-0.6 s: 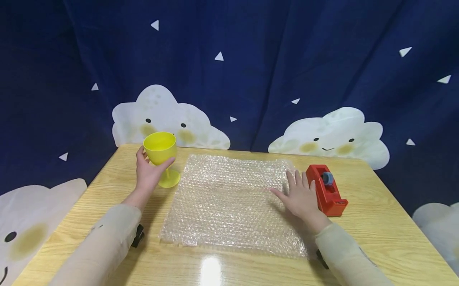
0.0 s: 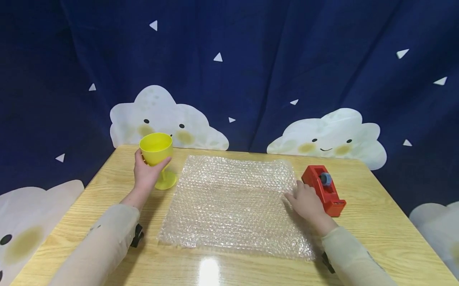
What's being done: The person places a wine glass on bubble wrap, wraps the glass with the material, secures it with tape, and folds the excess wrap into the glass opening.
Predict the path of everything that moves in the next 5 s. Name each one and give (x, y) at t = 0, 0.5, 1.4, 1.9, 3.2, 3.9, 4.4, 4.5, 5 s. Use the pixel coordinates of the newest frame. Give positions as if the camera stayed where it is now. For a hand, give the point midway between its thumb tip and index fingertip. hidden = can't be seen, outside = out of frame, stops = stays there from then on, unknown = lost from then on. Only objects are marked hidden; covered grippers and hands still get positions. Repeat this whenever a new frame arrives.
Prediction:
yellow plastic wine glass: (159, 156) (154, 155) (187, 152) (228, 170) (280, 198) (276, 200) (275, 200) stops
clear bubble wrap sheet: (236, 203) (236, 203) (238, 202) (241, 194) (240, 193) (240, 192) (239, 192) stops
left hand: (159, 151) (154, 149) (183, 141) (227, 158) (282, 186) (275, 186) (266, 182) (265, 181) (269, 179)
right hand: (293, 189) (301, 207) (305, 209) (303, 203) (304, 195) (304, 192) (296, 187) (294, 186) (287, 183)

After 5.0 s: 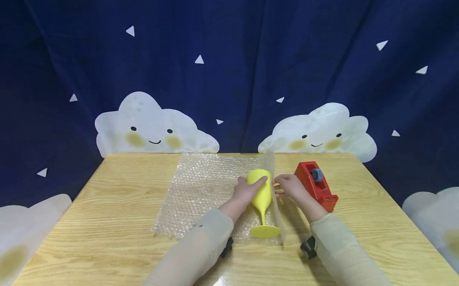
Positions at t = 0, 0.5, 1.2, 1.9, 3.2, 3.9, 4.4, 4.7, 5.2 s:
yellow plastic wine glass: (261, 199) (256, 200) (254, 200) (250, 200) (251, 199) (248, 199) (247, 200) stops
left hand: (257, 179) (253, 182) (250, 184) (248, 184) (245, 182) (242, 185) (241, 186) (238, 185) (232, 177)
right hand: (275, 181) (270, 180) (277, 182) (269, 183) (257, 186) (258, 183) (252, 187) (249, 187) unknown

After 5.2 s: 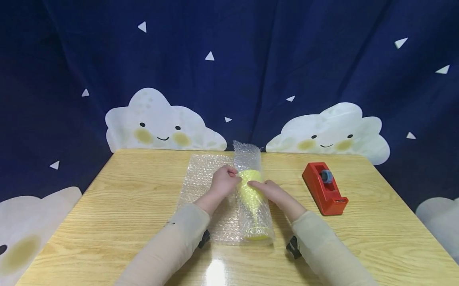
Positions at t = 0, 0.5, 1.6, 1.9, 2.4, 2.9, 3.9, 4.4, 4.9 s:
yellow plastic wine glass: (252, 199) (252, 199) (245, 200) (244, 200) stops
left hand: (240, 177) (241, 182) (238, 188) stops

